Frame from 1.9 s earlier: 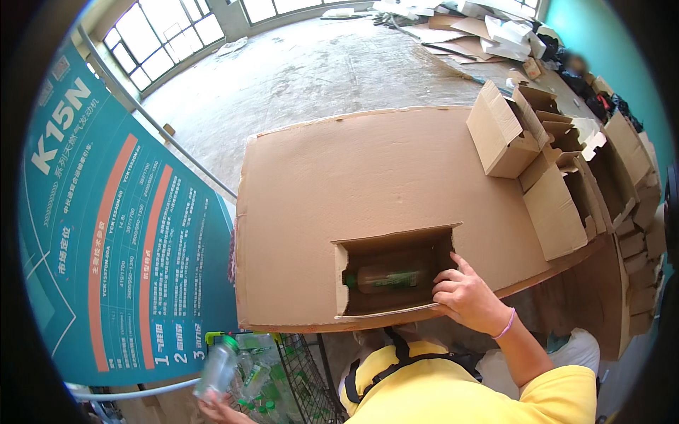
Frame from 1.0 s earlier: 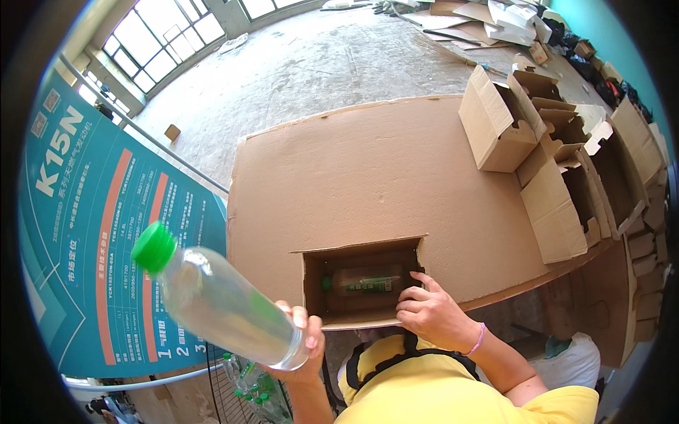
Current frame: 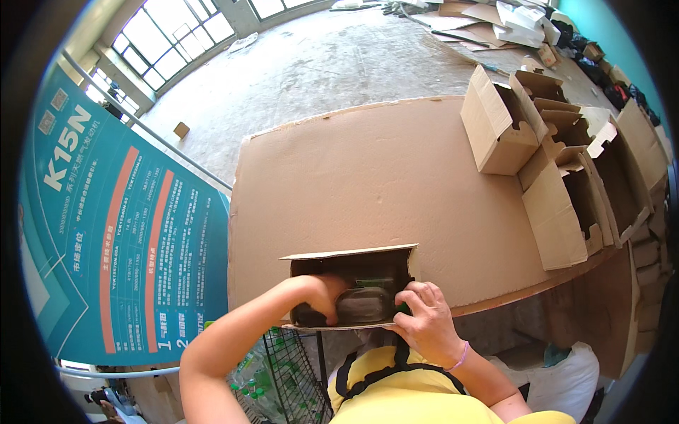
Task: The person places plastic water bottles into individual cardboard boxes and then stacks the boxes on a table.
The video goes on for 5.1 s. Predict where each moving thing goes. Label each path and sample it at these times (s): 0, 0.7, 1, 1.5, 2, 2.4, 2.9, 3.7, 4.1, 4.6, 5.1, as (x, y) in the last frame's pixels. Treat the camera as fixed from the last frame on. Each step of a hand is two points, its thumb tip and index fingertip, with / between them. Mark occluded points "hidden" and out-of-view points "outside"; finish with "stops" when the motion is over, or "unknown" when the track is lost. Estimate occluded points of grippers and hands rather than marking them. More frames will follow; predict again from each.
brown cardboard box: (351, 287) (355, 279) (356, 274) (355, 278) (364, 275) (312, 249) (263, 189) (246, 140) (245, 147) stops
brown cardboard box: (499, 124) (499, 124) (499, 124) (499, 124) (499, 124) (499, 124) (499, 124) (499, 124) (497, 127) (415, 194) (366, 282)
clear bottle with green cap: (359, 306) (373, 296) (356, 288) hidden hidden hidden hidden hidden hidden hidden hidden
left hand: (331, 323)/(349, 296) (353, 302)/(356, 293) (336, 313)/(325, 270) (325, 278)/(299, 239) (344, 312)/(352, 259) (330, 317)/(314, 273) (287, 225)/(262, 199) (284, 189)/(271, 169) (321, 297)/(315, 283) (322, 299)/(307, 276) (315, 340)/(306, 332)
right hand: (395, 326)/(402, 321) (399, 321)/(404, 317) (409, 318)/(422, 281) (400, 290)/(426, 256) (403, 309)/(424, 282) (355, 238)/(370, 217) (290, 195)/(296, 190) (477, 241)/(491, 219) (483, 131)/(498, 120) (450, 228)/(463, 231) (404, 328)/(383, 311)

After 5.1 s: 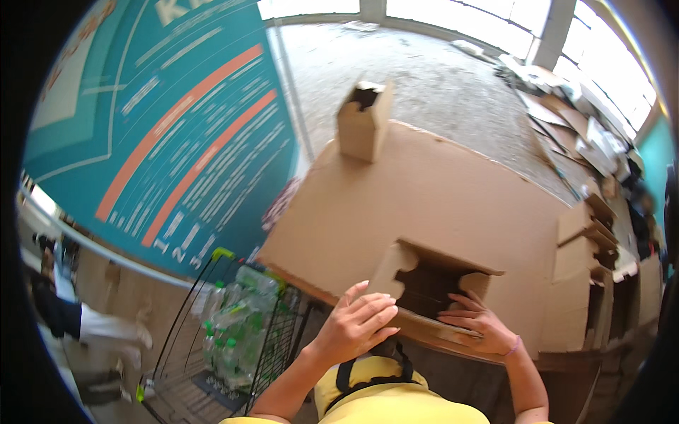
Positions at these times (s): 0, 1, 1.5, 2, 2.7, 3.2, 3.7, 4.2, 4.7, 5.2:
brown cardboard box: (435, 291) (430, 289) (419, 299) (429, 295) (427, 284) (423, 283) (426, 283) (423, 284) (422, 278) (435, 285)
clear bottle with green cap: hidden (250, 305) (217, 242) (415, 304) (427, 291) (422, 283) stops
clear bottle with green cap: hidden hidden hidden hidden hidden (231, 310) (225, 312) (224, 312) (210, 241) (410, 297)
left hand: (383, 323)/(382, 311) (240, 311)/(231, 301) (201, 247)/(207, 215) (403, 316)/(427, 287) (418, 281)/(417, 278) (245, 314)/(241, 308) (216, 318)/(202, 308) (220, 314)/(207, 304) (179, 250)/(190, 215) (391, 312)/(415, 288)
right hand: (450, 342)/(442, 321) (441, 346)/(448, 340) (443, 350)/(448, 350) (440, 344)/(445, 345) (441, 335)/(448, 334) (456, 333)/(464, 330) (458, 334)/(464, 329) (455, 336)/(460, 332) (444, 334)/(451, 331) (437, 335)/(445, 334)

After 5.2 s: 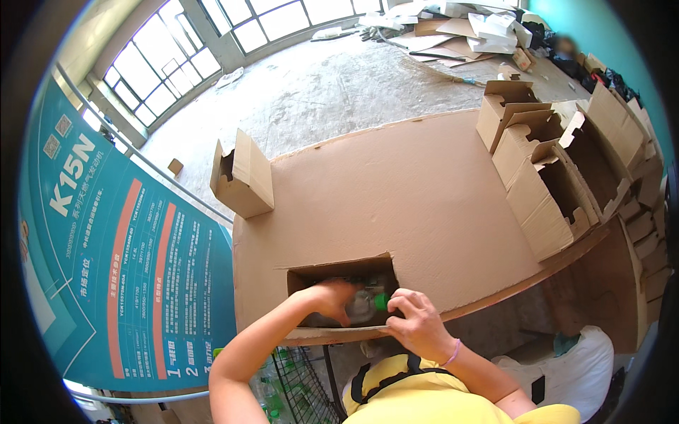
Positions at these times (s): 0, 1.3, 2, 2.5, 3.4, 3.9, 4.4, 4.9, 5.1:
brown cardboard box: (342, 297) (347, 295) (335, 265) (301, 201) (280, 160) stops
brown cardboard box: (550, 206) (550, 206) (550, 206) (550, 206) (550, 206) (552, 206) (401, 245) (330, 307) (331, 297)
left hand: (347, 327)/(361, 292) (317, 305)/(315, 272) (343, 325)/(333, 286) (338, 232)/(312, 211) (295, 176)/(277, 160) (286, 250)/(277, 235) (253, 309)/(249, 300) (277, 398)/(272, 395) (311, 402)/(301, 393)
right hand: (388, 330)/(395, 326) (389, 307)/(418, 276) (385, 252)/(393, 242) (336, 208)/(339, 201) (513, 267)/(535, 236) (545, 233)/(551, 230) (430, 291)/(424, 291) (362, 348)/(355, 342) (360, 335)/(356, 317)

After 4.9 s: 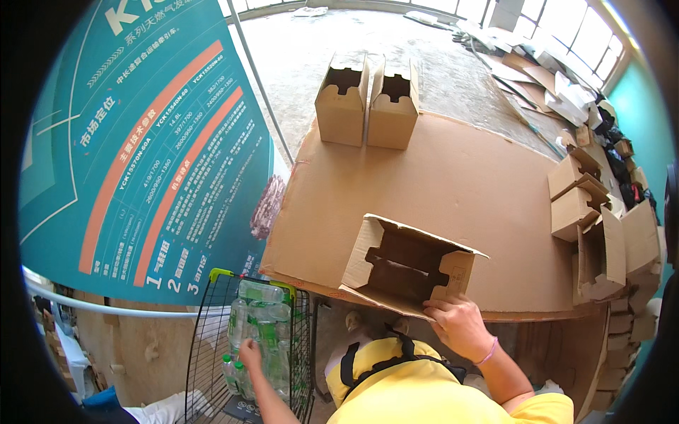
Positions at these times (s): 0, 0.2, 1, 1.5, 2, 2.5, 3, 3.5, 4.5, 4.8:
brown cardboard box: (410, 268) (414, 258) (422, 255) (418, 268) (420, 266) (410, 260) (417, 247) (412, 246) (409, 248) (420, 253)
clear bottle with green cap: hidden hidden (236, 326) (242, 333) (421, 250) (435, 247) (441, 246) (421, 248) stops
clear bottle with green cap: hidden hidden hidden hidden hidden hidden hidden (266, 338) (203, 281) (434, 218)
left hand: (255, 345)/(251, 339) (284, 358)/(275, 344) (280, 360)/(264, 346) (257, 340)/(238, 336) (394, 291)/(374, 198) (404, 262)/(408, 251) (419, 249)/(426, 234) (288, 348)/(274, 341) (161, 308)/(163, 268) (439, 253)/(435, 195)
right hand: (434, 320)/(428, 312) (438, 306)/(438, 287) (468, 301)/(469, 296) (472, 305)/(474, 305) (460, 305)/(462, 302) (445, 305)/(447, 305) (452, 298)/(456, 298) (453, 298)/(460, 294) (446, 297)/(456, 293) (450, 294)/(461, 289)

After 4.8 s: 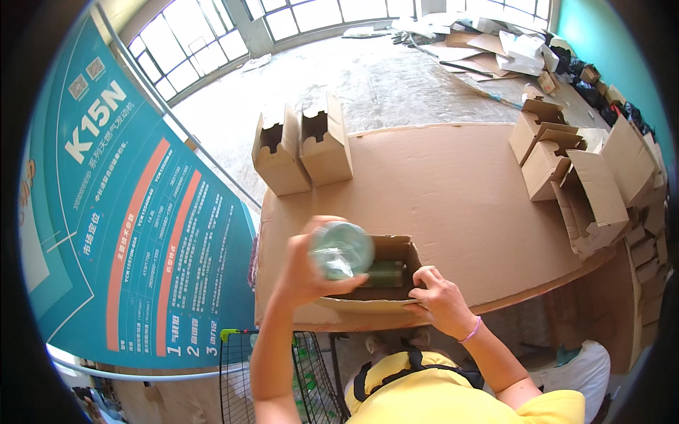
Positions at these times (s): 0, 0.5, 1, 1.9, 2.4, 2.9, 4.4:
brown cardboard box: (366, 278) (370, 277) (362, 284) (359, 281) (365, 277) (383, 236) (361, 129)
clear bottle with green cap: (341, 252) (376, 287) (363, 300) hidden hidden hidden hidden
left hand: (354, 281)/(337, 231) (377, 301)/(378, 291) (342, 329)/(332, 317) (338, 294)/(338, 256) (343, 324)/(352, 283) (406, 294)/(396, 257) (376, 145)/(361, 133)
right hand: (408, 307)/(418, 300) (400, 312)/(409, 306) (399, 318)/(399, 290) (396, 282)/(403, 257) (423, 272)/(420, 265) (424, 192)/(410, 194) (495, 257)/(502, 233)

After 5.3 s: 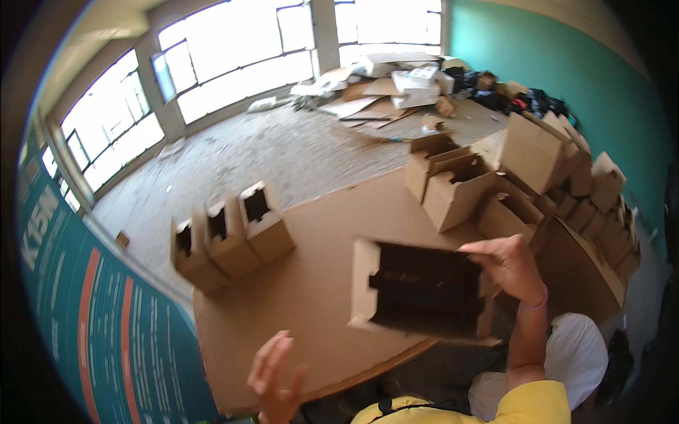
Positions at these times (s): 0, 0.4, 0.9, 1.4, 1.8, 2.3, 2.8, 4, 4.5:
brown cardboard box: (424, 290) (315, 351) (301, 336) (313, 334) (321, 346) (324, 350) (314, 348) (298, 347) (306, 343)
clear bottle with green cap: hidden hidden hidden outside outside outside (212, 423) (317, 351) (301, 352)
left hand: (306, 367)/(290, 346) (305, 390)/(304, 391) (205, 415)/(206, 412) outside outside outside outside (303, 346)/(304, 330) outside
right hand: (475, 255)/(469, 246) (336, 332)/(327, 314) (334, 356)/(332, 354) (362, 350)/(363, 349) (377, 366)/(376, 365) (376, 368)/(378, 367) (370, 369)/(371, 368) (345, 370)/(349, 367) (350, 365)/(354, 361)

